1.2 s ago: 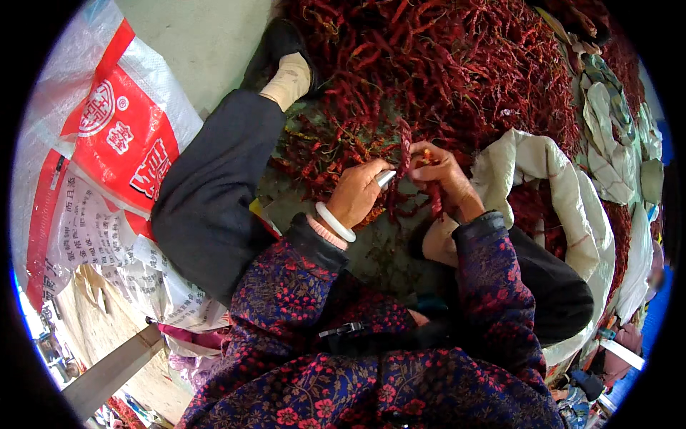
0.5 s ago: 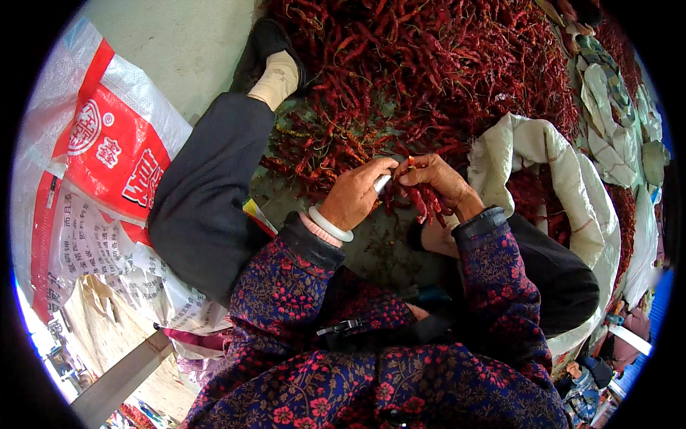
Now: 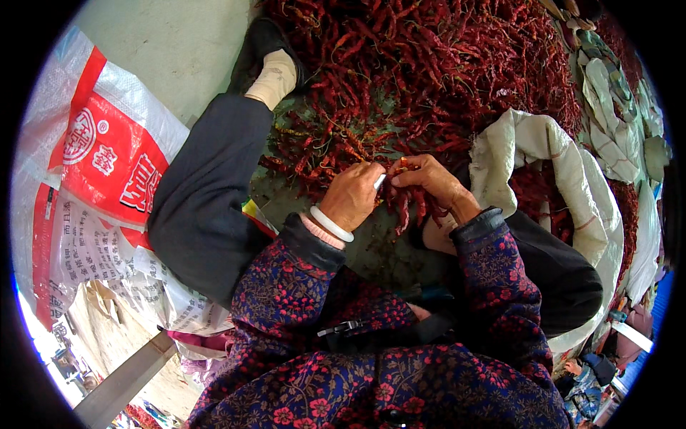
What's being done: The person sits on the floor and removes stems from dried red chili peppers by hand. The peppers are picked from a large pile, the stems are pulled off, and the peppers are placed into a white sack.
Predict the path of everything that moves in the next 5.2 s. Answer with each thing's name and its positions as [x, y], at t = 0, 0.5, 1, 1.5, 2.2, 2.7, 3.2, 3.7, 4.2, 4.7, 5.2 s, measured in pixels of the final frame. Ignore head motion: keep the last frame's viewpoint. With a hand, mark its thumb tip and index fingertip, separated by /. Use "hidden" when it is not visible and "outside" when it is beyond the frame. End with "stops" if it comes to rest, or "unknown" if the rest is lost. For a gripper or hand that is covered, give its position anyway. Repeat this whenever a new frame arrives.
bunch of dried red chili peppers: [408, 199] [410, 199] [392, 206] [414, 204] [406, 222] [480, 220] [430, 211] [430, 215] [403, 218] [420, 216] [424, 220]
left hand: [372, 181]/[380, 169] [372, 183]/[377, 176] [373, 177]/[373, 174] [373, 187]/[386, 179] [383, 193]/[383, 192] [410, 249]/[425, 244] [279, 152]/[285, 142] [281, 159]/[282, 155] [349, 168]/[357, 165] [338, 157]/[351, 137] [374, 195]/[393, 183]
right hand: [395, 181]/[391, 177] [394, 180]/[394, 182] [384, 185]/[386, 185] [401, 181]/[399, 182] [398, 205]/[399, 208] [475, 179]/[468, 168] [413, 174]/[424, 177] [416, 172]/[423, 176] [387, 186]/[389, 183] [403, 180]/[399, 180] [403, 184]/[399, 188]

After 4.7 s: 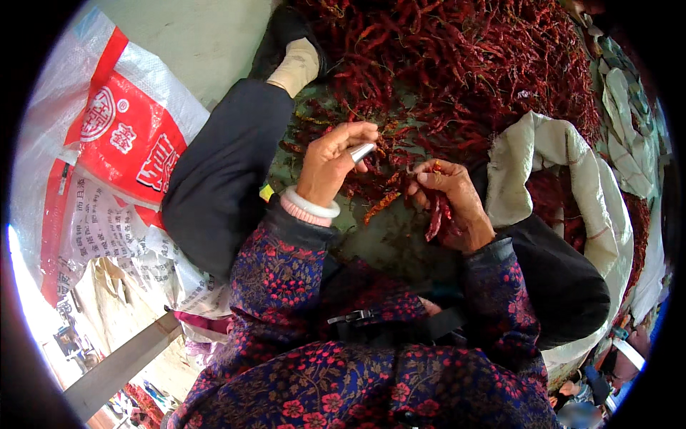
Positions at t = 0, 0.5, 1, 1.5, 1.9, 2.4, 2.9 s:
bunch of dried red chili peppers: [437, 210] [441, 215] [440, 218] [439, 226] [463, 197] [443, 192] [446, 187]
left hand: [359, 146]/[373, 127] [393, 187]/[413, 176] [400, 189]/[412, 179] [388, 188]/[387, 187] [400, 138]/[403, 135] [378, 101]/[353, 80] [383, 105]/[375, 98]
right hand: [422, 173]/[418, 173] [422, 178]/[418, 182] [422, 180]/[418, 183] [440, 180]/[438, 181] [446, 155]/[449, 156] [431, 159]/[436, 161] [440, 150]/[445, 154]

